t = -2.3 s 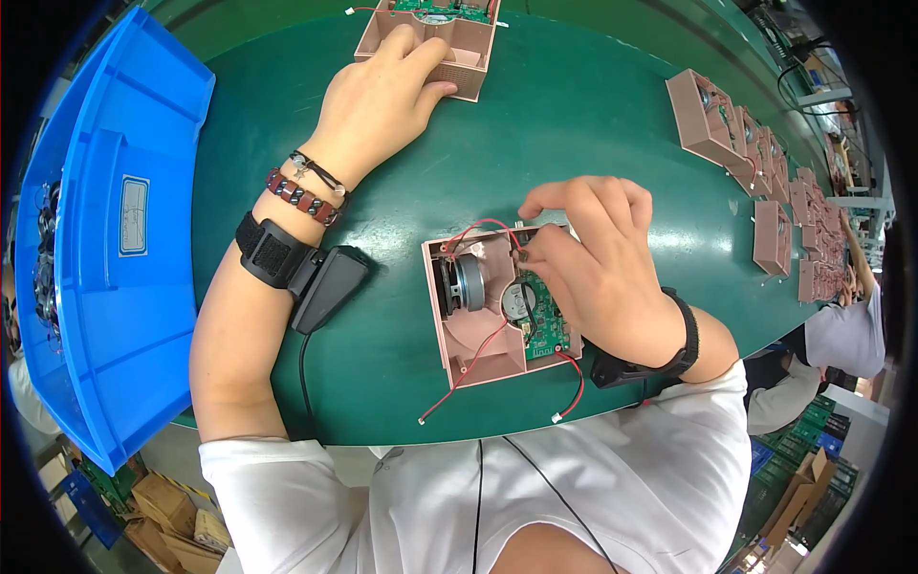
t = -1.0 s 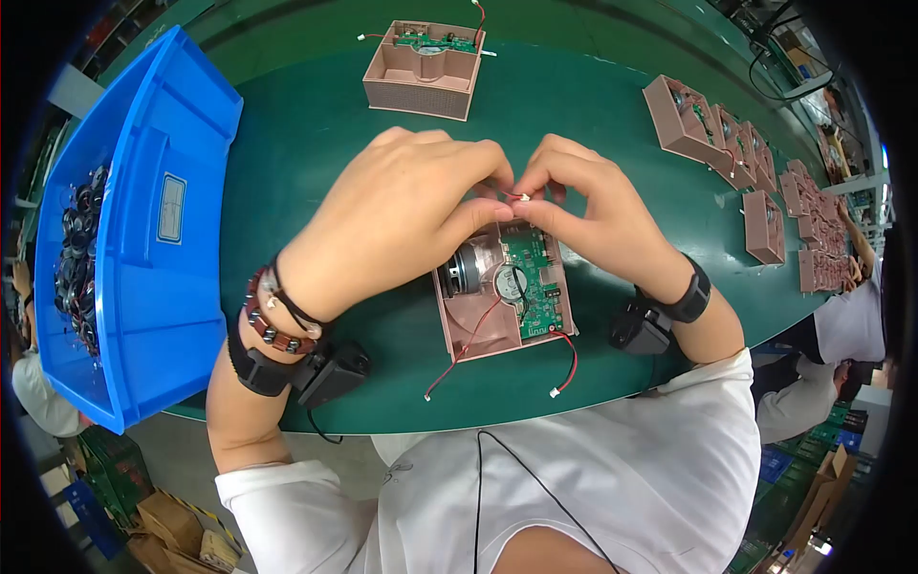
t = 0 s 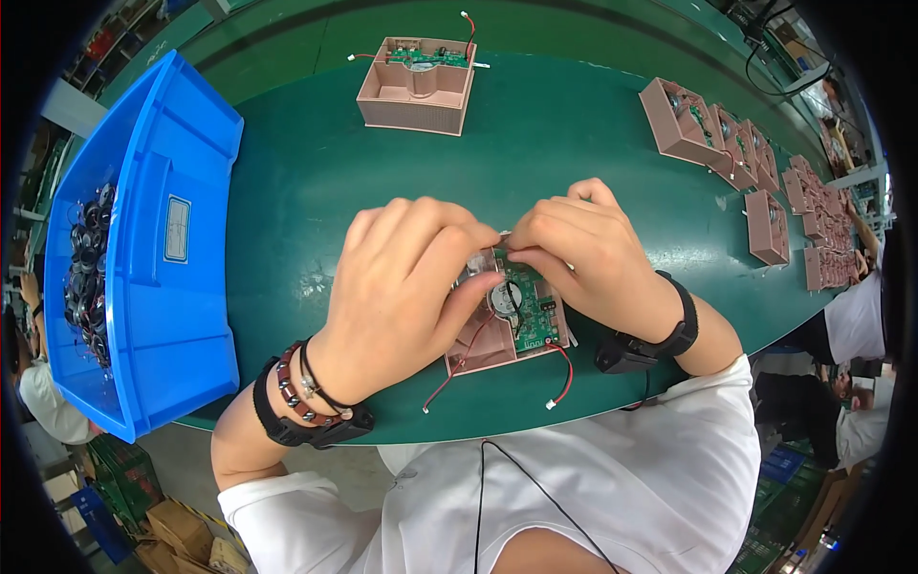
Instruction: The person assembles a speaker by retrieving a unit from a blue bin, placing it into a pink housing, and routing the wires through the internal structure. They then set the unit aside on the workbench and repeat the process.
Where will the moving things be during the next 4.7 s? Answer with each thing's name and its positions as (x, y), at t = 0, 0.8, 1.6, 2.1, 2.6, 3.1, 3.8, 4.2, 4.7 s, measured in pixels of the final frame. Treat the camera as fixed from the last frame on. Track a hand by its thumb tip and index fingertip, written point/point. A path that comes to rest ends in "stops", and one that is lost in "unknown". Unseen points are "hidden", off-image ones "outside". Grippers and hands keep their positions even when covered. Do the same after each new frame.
left hand: (482, 273)/(477, 247) (460, 296)/(449, 246) (466, 297)/(450, 231) (470, 276)/(471, 253) (465, 278)/(465, 274) (462, 273)/(455, 269) (437, 279)/(437, 268) (432, 272)/(444, 262) (463, 251)/(465, 238)
right hand: (517, 254)/(526, 250) (519, 272)/(519, 259) (518, 259)/(523, 250) (494, 274)/(496, 259) (511, 270)/(510, 263) (514, 272)/(516, 271) (514, 265)/(514, 272) stops

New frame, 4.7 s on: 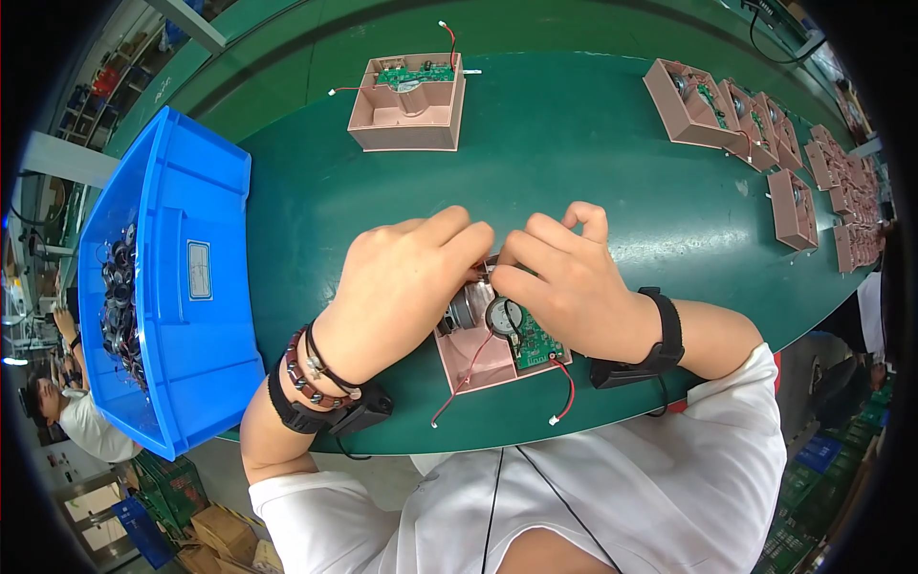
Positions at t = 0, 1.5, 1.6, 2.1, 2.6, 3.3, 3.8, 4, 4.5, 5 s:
pink speaker housing: (499, 320) (495, 316) (495, 318) (497, 304) (590, 127) (658, 91) (682, 103) stops
pink speaker housing: hidden (198, 133) (198, 133) (198, 133) (198, 133) (198, 133) (228, 101) (303, 68) (209, 277) (486, 257)
left hand: (465, 270)/(463, 259) (450, 262)/(448, 240) (453, 267)/(449, 247) (428, 270)/(413, 234) unknown
right hand: (511, 284)/(514, 288) (508, 279)/(513, 280) (510, 280)/(513, 278) (500, 394)/(468, 370) (547, 175)/(532, 142) (623, 112)/(623, 96) (302, 93)/(295, 85) (333, 81)/(325, 72) (341, 230)/(323, 225) (562, 271)/(553, 259)

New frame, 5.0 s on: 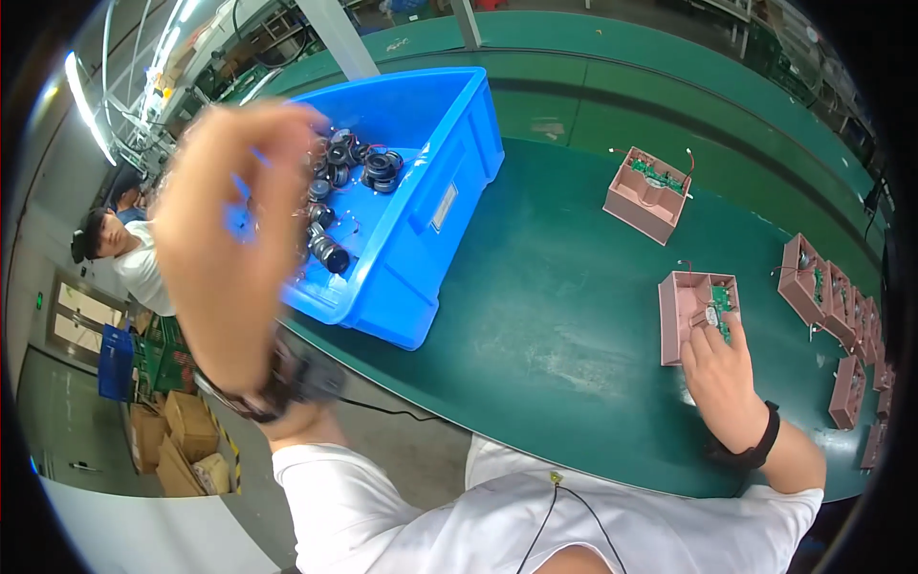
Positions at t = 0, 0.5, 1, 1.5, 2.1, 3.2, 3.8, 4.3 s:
pink speaker housing: (699, 316) (722, 319) (724, 318) (693, 321) (691, 320) (658, 324) (666, 328) (707, 313)
round black speaker unit: hidden hidden hidden hidden hidden (592, 388) (635, 360) (663, 339)
round black speaker unit: hidden hidden hidden hidden hidden (586, 402) (555, 280) (555, 280)
left hand: (286, 127)/(305, 115) (386, 177)/(394, 157) (329, 121)/(336, 104) (358, 151)/(370, 135) (380, 199)/(383, 161) (571, 399)/(600, 385) (520, 219)/(528, 196) (676, 310)/(683, 292)
right hand: (690, 365)/(690, 353) (689, 384)/(696, 378) (704, 359)/(712, 349) (700, 356)/(704, 354) (701, 358)/(703, 355) (661, 372)/(665, 351) (670, 376)/(684, 345) (639, 360)/(662, 323)

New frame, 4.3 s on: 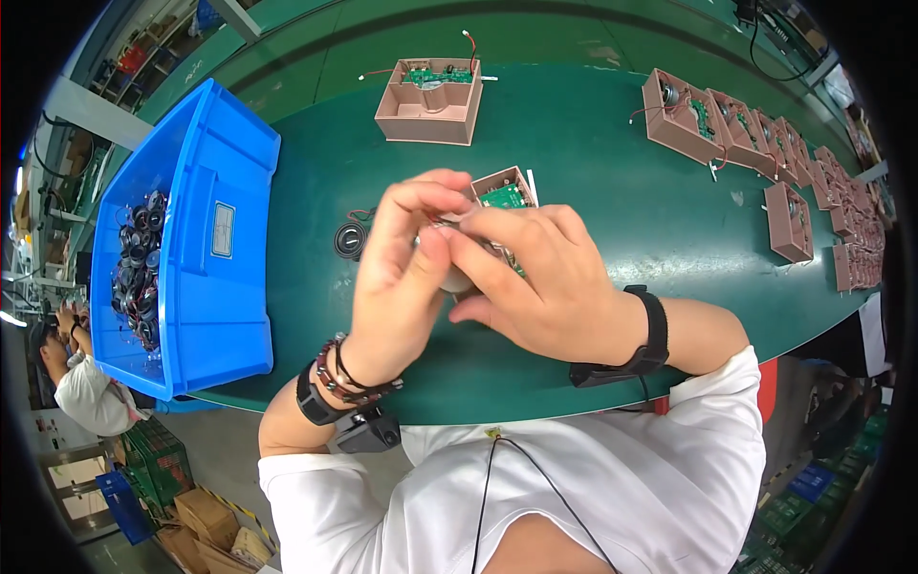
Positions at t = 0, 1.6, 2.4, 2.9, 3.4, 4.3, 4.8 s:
pink speaker housing: (499, 208) (487, 262) (492, 256) (494, 261) (498, 264) (501, 251) (495, 253)
round black speaker unit: (459, 261) (453, 221) (464, 248) (465, 254) (466, 260) (466, 244) (461, 231)
left hand: (430, 228)/(463, 193) (478, 303)/(432, 233) (477, 315)/(423, 235) (474, 319)/(423, 238) (474, 315)/(441, 249) (470, 296)/(456, 238) (489, 224)/(482, 191)
right hand: (463, 287)/(447, 244) (458, 267)/(456, 187) (477, 276)/(473, 234) (484, 284)/(471, 239) (486, 293)/(472, 249) (486, 171)/(467, 163) (505, 206)/(504, 178)

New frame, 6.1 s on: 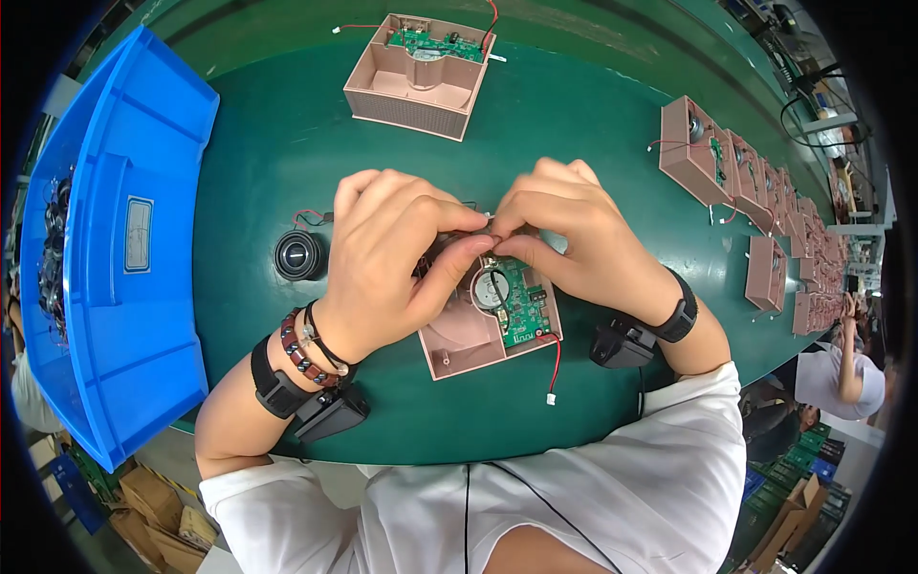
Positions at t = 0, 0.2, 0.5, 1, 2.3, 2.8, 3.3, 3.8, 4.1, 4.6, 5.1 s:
left hand: (478, 240)/(467, 223) (469, 231)/(462, 210) (464, 226)/(457, 202) (461, 225)/(460, 201) (478, 203)/(472, 202) (460, 241)/(453, 236) (450, 251)/(450, 242) (439, 244)/(439, 244) (428, 236)/(434, 235) (410, 243)/(415, 241) (409, 298)/(426, 242)
right hand: (502, 250)/(505, 240) (502, 247)/(507, 233) (497, 253)/(500, 235) (500, 247)/(498, 244) (471, 247)/(487, 232) (500, 361)/(490, 364) (486, 253)/(486, 244) (497, 242)/(500, 240) (500, 245)/(504, 242) (497, 247)/(496, 246) (487, 254)/(493, 255)

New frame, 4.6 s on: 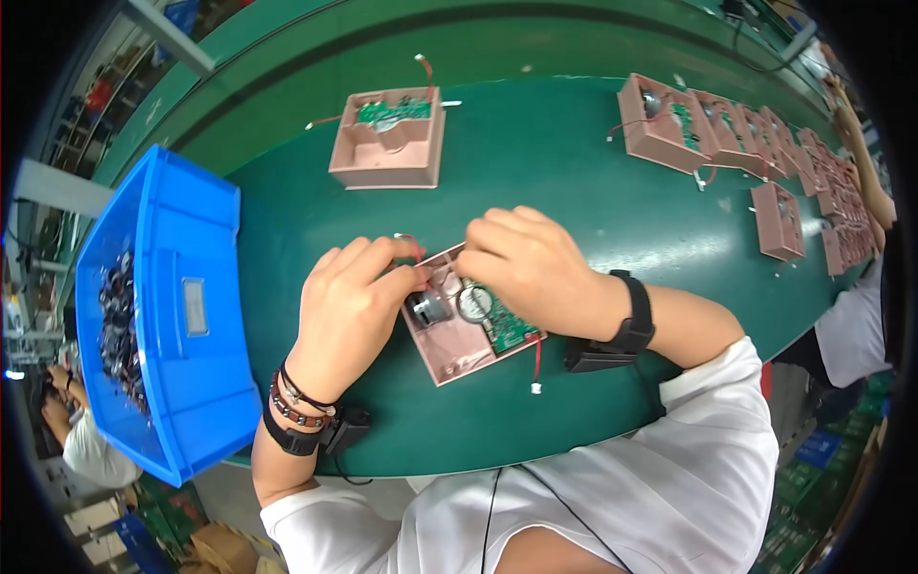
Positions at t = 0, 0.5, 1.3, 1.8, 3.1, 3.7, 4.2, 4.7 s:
pink speaker housing: (387, 138) (387, 138) (387, 138) (387, 138) (410, 206) (400, 360) (428, 352) (417, 354)
pink speaker housing: (469, 309) (466, 317) (464, 308) (470, 307) (692, 216) stops
round black speaker unit: (429, 306) (428, 313) (429, 306) (428, 307) (686, 201) stops
round black speaker unit: (316, 309) (316, 309) (316, 309) (334, 315) (346, 321) (395, 379) (392, 338) (401, 340)
left hand: (407, 283)/(410, 281) (417, 329)/(423, 280) (408, 322)/(408, 286) (367, 292)/(367, 279) (373, 341)/(344, 298) (429, 411)/(368, 359) (421, 392)/(374, 292) (432, 408)/(374, 322)
right hand: (479, 271)/(476, 270) (472, 278)/(475, 278) (474, 283)/(462, 268) (480, 387)/(474, 383) (447, 267)/(449, 238) (421, 417)/(382, 333) (416, 369)/(400, 312) (428, 370)/(426, 327)

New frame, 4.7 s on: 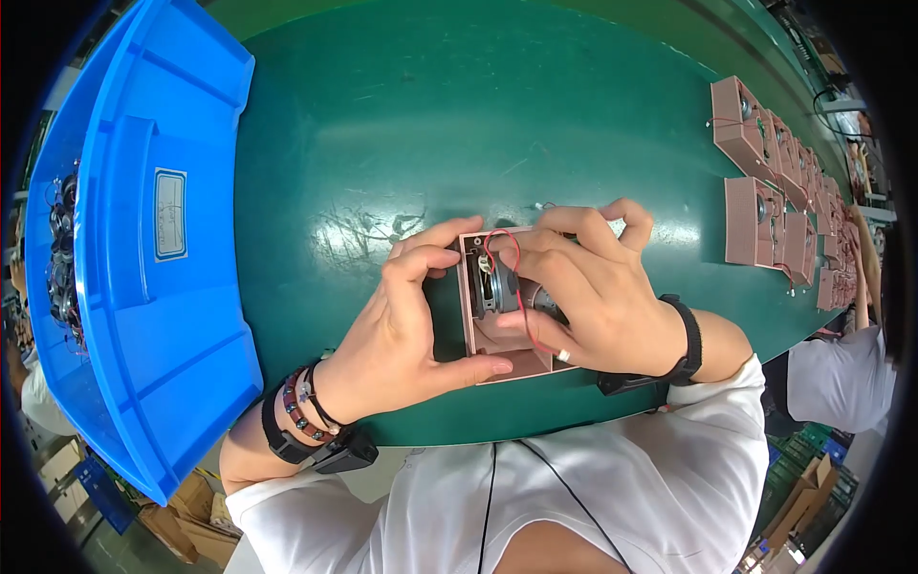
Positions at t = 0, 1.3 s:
left hand: (498, 366)/(458, 252) (505, 372)/(458, 296)

